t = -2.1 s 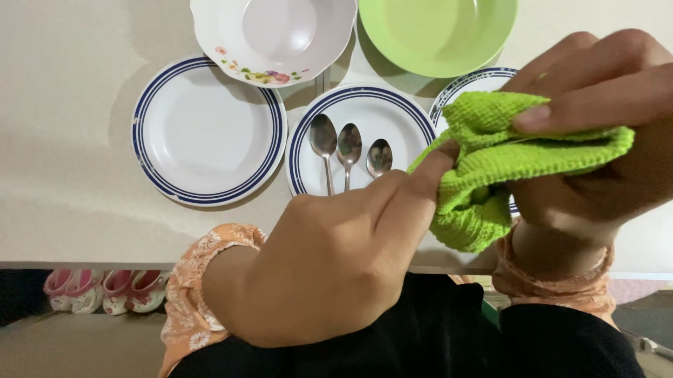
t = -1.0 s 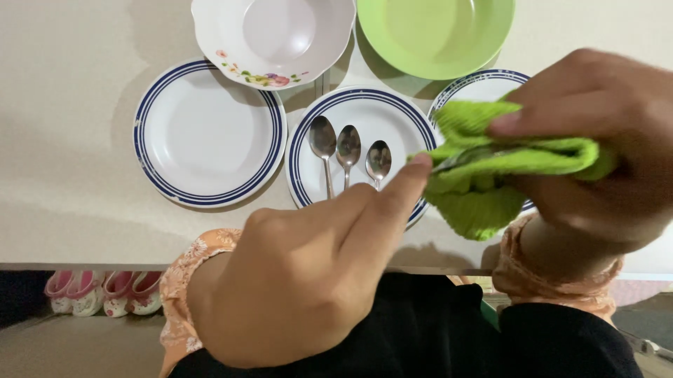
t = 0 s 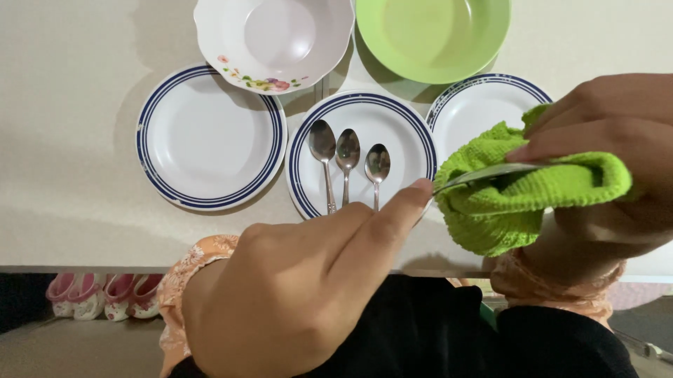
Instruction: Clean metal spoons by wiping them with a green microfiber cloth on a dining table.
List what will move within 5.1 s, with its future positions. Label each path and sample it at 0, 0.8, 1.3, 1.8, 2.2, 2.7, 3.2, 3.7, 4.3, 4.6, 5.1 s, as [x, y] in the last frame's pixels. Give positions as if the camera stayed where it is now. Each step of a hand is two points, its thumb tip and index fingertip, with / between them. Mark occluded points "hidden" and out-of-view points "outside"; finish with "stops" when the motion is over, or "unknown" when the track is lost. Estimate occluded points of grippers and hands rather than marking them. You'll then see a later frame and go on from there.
green microfiber cloth: [510, 194] [482, 214] [457, 207] [472, 217] [444, 215] [454, 209] [467, 207] [445, 211] [428, 179] [453, 180] [431, 167]
metal spoon: [442, 187] [430, 221] [437, 211] [404, 219] [418, 220] [412, 214] [391, 209] [398, 200] [407, 190] [411, 185] [416, 178]
left hand: [387, 229]/[418, 182] [371, 258]/[410, 215] [405, 251]/[422, 204] [346, 252]/[381, 214] [372, 251]/[397, 214] [357, 252]/[395, 208] [334, 246]/[370, 203] [392, 252]/[404, 211] [374, 225]/[402, 182] [360, 226]/[395, 178] [367, 210]/[399, 173]
right hand: [559, 202]/[510, 154] [507, 263]/[476, 183] [461, 198]/[453, 185] [488, 250]/[460, 186] [474, 240]/[440, 193] [456, 207]/[448, 179] [496, 214]/[451, 176] [485, 237]/[438, 192] [442, 192]/[431, 183] [443, 181]/[455, 149] [424, 185]/[435, 157]

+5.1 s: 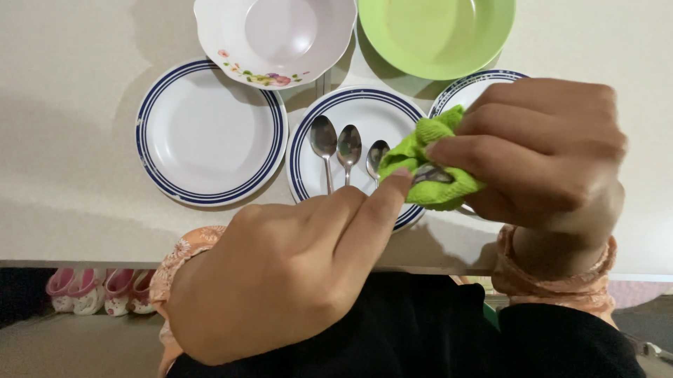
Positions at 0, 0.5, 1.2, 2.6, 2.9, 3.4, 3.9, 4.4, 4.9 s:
green microfiber cloth: [431, 166] [450, 182] [444, 185] [470, 155] [472, 139] [515, 146] [529, 191] [512, 210] [503, 195]
metal spoon: [415, 177] [428, 192] [423, 194] [421, 184] [414, 185] [396, 186] [449, 204] [445, 170] [447, 181]
left hand: [366, 210]/[399, 172] [374, 226]/[409, 189] [373, 229]/[404, 192] [380, 217]/[403, 175] [372, 210]/[397, 173] [346, 231]/[372, 179] [390, 235]/[431, 196] [383, 197]/[422, 153] [406, 217]/[422, 166]
right hand: [424, 185]/[435, 156] [453, 191]/[453, 165] [470, 186]/[442, 170] [489, 191]/[472, 137] [459, 170]/[483, 128] [555, 172]/[530, 124] [621, 240]/[602, 84] [600, 138]/[509, 119] [533, 129]/[500, 150]

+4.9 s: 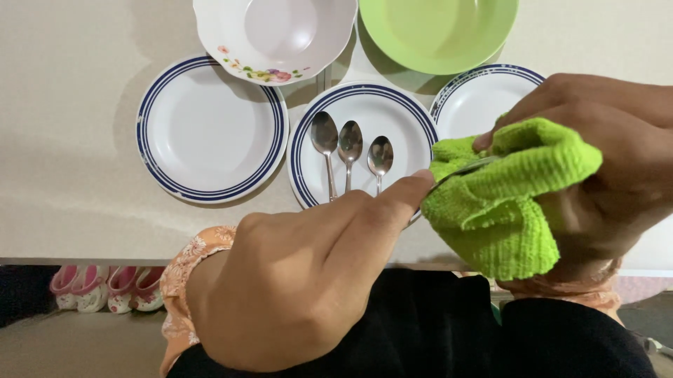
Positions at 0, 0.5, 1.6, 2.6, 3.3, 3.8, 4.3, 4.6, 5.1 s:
green microfiber cloth: [500, 194] [482, 203] [513, 184] [527, 198] [491, 163] [529, 167] [540, 174] [484, 159] [522, 128]
metal spoon: [442, 182] [436, 192] [447, 183] [453, 200] [437, 178] [475, 178] [491, 151] [512, 113] [512, 99]
left hand: [401, 218]/[416, 166] [387, 224]/[416, 179] [397, 205]/[426, 169] [401, 243]/[433, 191] [387, 232]/[415, 174] [435, 233]/[447, 166] [421, 159]/[447, 143] [409, 151]/[435, 149] [420, 154]/[450, 129]
right hand: [530, 128]/[497, 150] [511, 207]/[490, 139] [549, 165]/[542, 123] [569, 244]/[538, 147] [508, 213]/[518, 126] [574, 122]/[539, 101] [558, 243]/[572, 94] [534, 155]/[456, 105] [610, 126]/[614, 87]

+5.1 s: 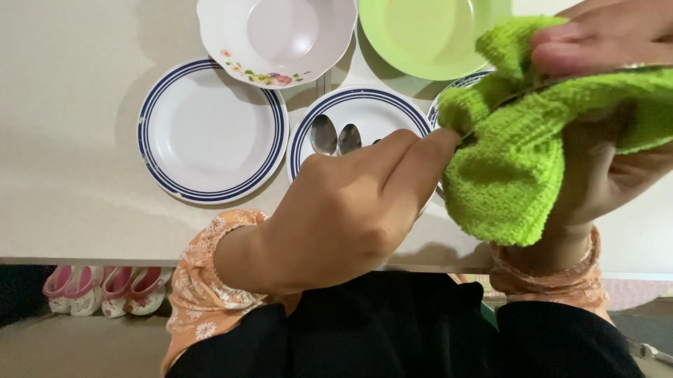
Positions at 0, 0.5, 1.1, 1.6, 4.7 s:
green microfiber cloth: [515, 131] [504, 122] [479, 132] [478, 143] hidden
metal spoon: [505, 103] [546, 65] [492, 89] [467, 124] [382, 168]
left hand: [419, 154]/[448, 131] [443, 172]/[443, 130] [398, 153]/[423, 145] [392, 183]/[414, 156] [382, 122]/[393, 124]
right hand: [597, 129]/[600, 94] [560, 85]/[534, 56] [492, 95]/[485, 64] [520, 97]/[466, 89] unknown

